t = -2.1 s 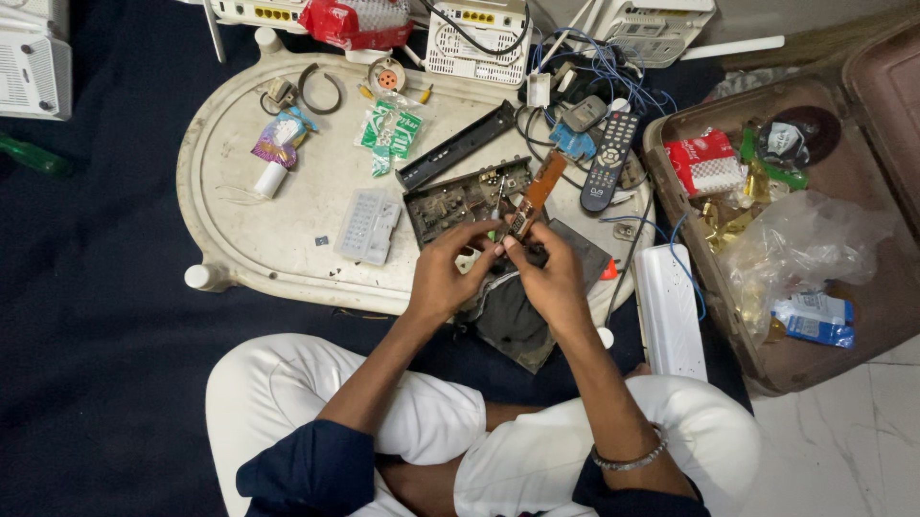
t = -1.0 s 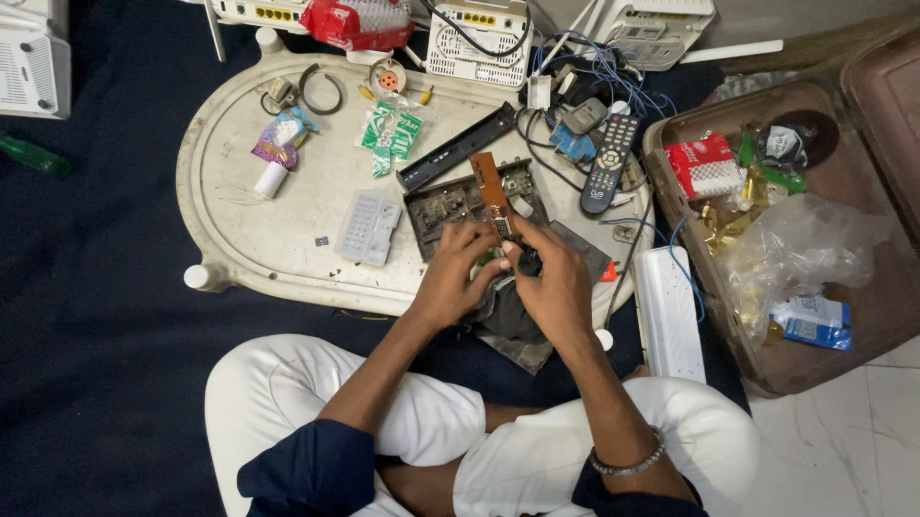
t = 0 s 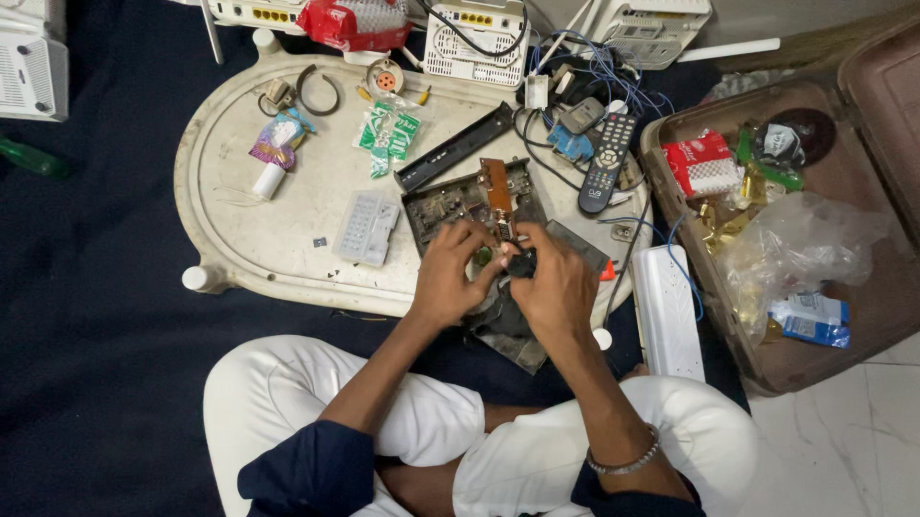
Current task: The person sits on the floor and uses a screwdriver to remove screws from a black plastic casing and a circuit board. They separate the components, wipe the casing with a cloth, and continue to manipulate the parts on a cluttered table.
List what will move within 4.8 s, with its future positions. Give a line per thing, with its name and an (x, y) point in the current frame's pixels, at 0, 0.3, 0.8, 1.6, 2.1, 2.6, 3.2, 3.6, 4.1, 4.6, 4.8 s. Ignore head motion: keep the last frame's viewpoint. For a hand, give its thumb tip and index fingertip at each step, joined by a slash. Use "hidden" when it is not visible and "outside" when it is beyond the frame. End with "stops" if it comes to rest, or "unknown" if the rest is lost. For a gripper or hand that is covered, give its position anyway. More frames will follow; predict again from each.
narrow brown circuit board: (497, 198) (509, 197) (522, 223) (522, 231) (510, 231) (501, 222) (505, 230) (495, 230) stops
small green-handled screwdriver: (482, 254) (482, 255) (493, 228) hidden hidden hidden hidden hidden hidden hidden hidden
right hand: (511, 260)/(520, 231) (522, 265)/(526, 227) (516, 249)/(537, 242) (508, 254)/(529, 248) (498, 257)/(509, 221) (498, 265)/(513, 228) (524, 268)/(513, 220) (515, 268)/(506, 229) (525, 273)/(512, 224) stops

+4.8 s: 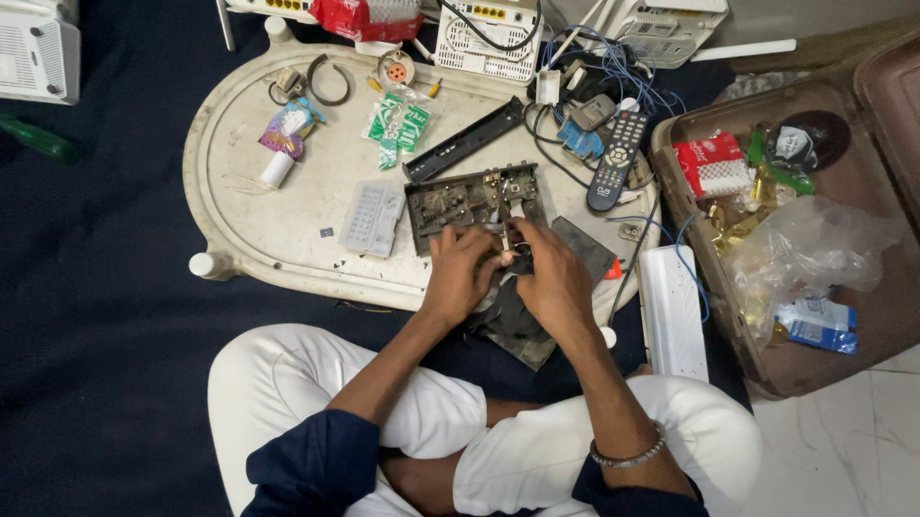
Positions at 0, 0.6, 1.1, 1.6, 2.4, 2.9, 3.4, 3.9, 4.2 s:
left hand: (508, 262)/(499, 251) (507, 261)/(500, 248) (504, 261)/(501, 239) (496, 261)/(498, 242) (504, 257)/(495, 246) (507, 262)/(497, 249) (490, 259)/(495, 238) (488, 273)/(493, 244) (491, 266)/(495, 246)
right hand: (528, 272)/(518, 220) (528, 269)/(519, 220) (503, 258)/(507, 219) (495, 260)/(509, 228) (510, 255)/(513, 219) (510, 262)/(512, 226) (501, 255)/(509, 219) (529, 279)/(507, 224) (526, 276)/(509, 218)

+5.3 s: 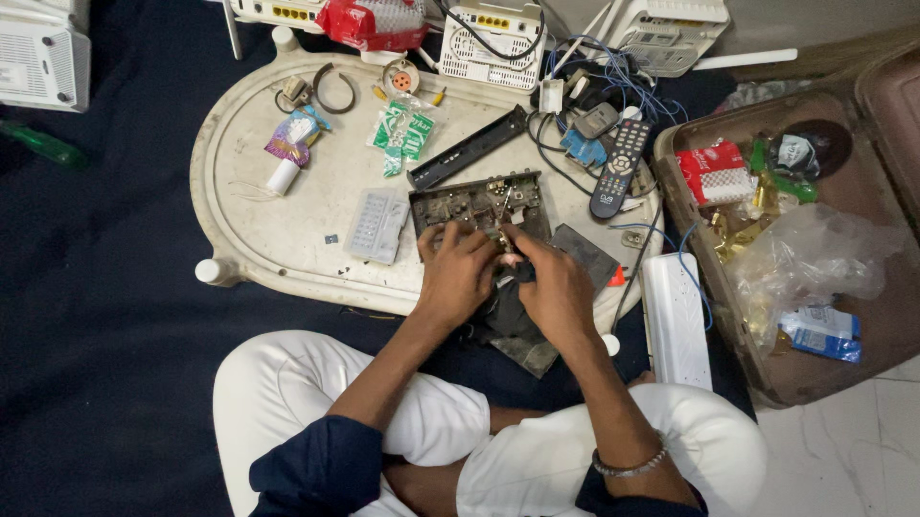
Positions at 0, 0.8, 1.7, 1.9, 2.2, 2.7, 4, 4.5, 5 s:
right hand: (525, 272)/(508, 225) (503, 258)/(512, 224) (504, 250)/(511, 221) stops

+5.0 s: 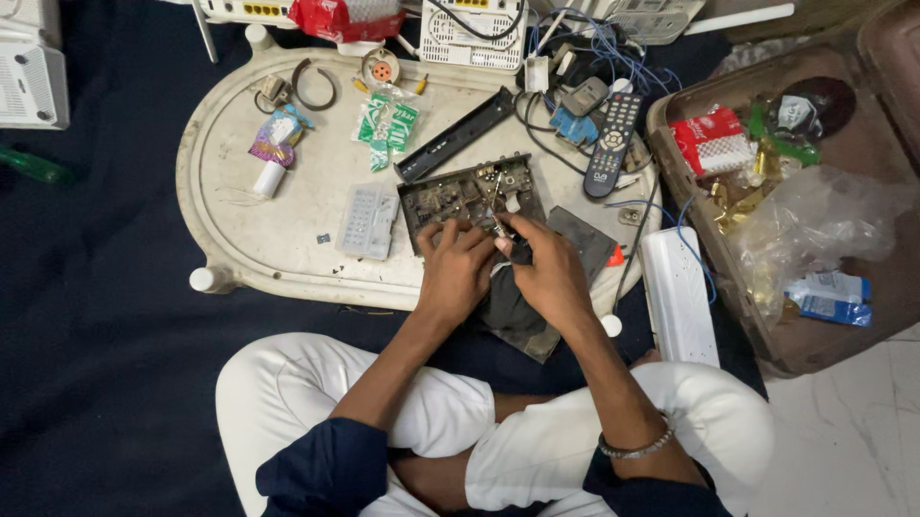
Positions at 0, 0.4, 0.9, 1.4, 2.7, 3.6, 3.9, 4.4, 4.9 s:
narrow brown circuit board: (494, 211) (496, 211) (497, 211) (496, 209) (495, 209) (505, 191) (509, 190) (502, 187) (495, 183)

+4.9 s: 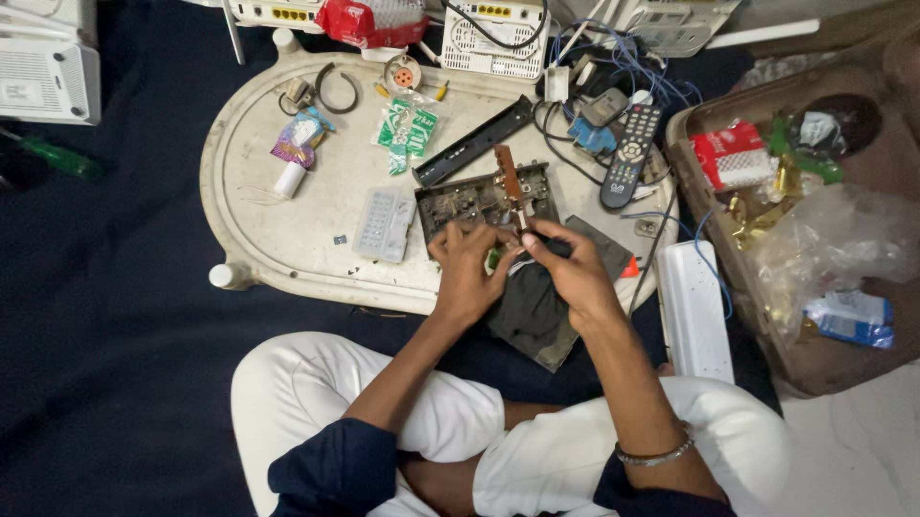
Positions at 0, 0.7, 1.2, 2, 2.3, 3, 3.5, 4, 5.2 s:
left hand: (520, 253)/(511, 241) (520, 259)/(507, 234) (511, 249)/(500, 224) (505, 242)/(501, 232) (502, 239)/(500, 231) (503, 243)/(498, 232) (513, 247)/(502, 220) (507, 246)/(494, 217) (509, 247)/(500, 240)

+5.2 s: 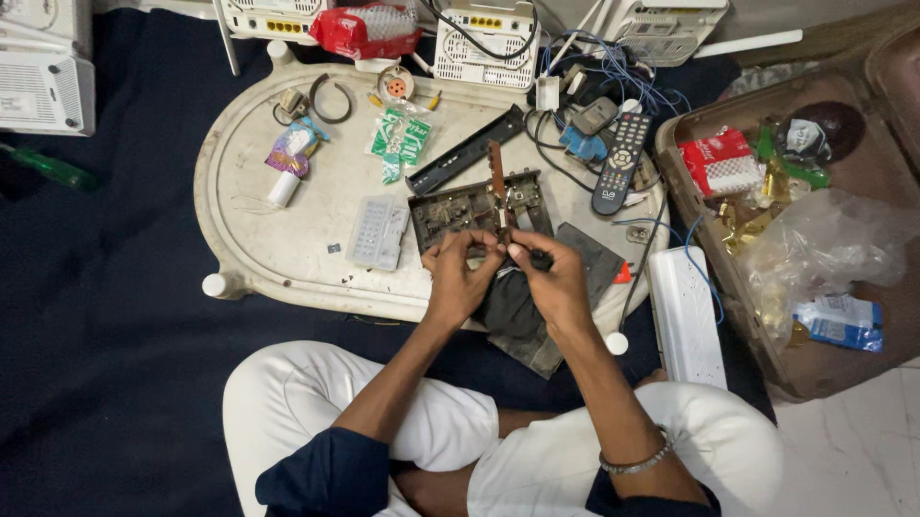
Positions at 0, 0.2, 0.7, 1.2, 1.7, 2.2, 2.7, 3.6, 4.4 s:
narrow brown circuit board: (499, 192) (502, 195) (496, 194) (505, 195) (499, 199) (509, 192) (485, 217) (485, 228) (491, 204)
left hand: (502, 253)/(493, 246) (502, 253)/(493, 247) (498, 254)/(484, 241) (503, 252)/(488, 241) (495, 250)/(489, 243) (503, 252)/(493, 243) (465, 215)/(454, 192) (461, 216)/(457, 213) (459, 218)/(452, 199)
right hand: (510, 248)/(510, 235) (510, 250)/(510, 235) (503, 251)/(503, 235) (507, 249)/(505, 237) (506, 252)/(504, 242) (512, 247)/(510, 238) (512, 258)/(513, 246) (520, 258)/(516, 246) (531, 274)/(522, 235)

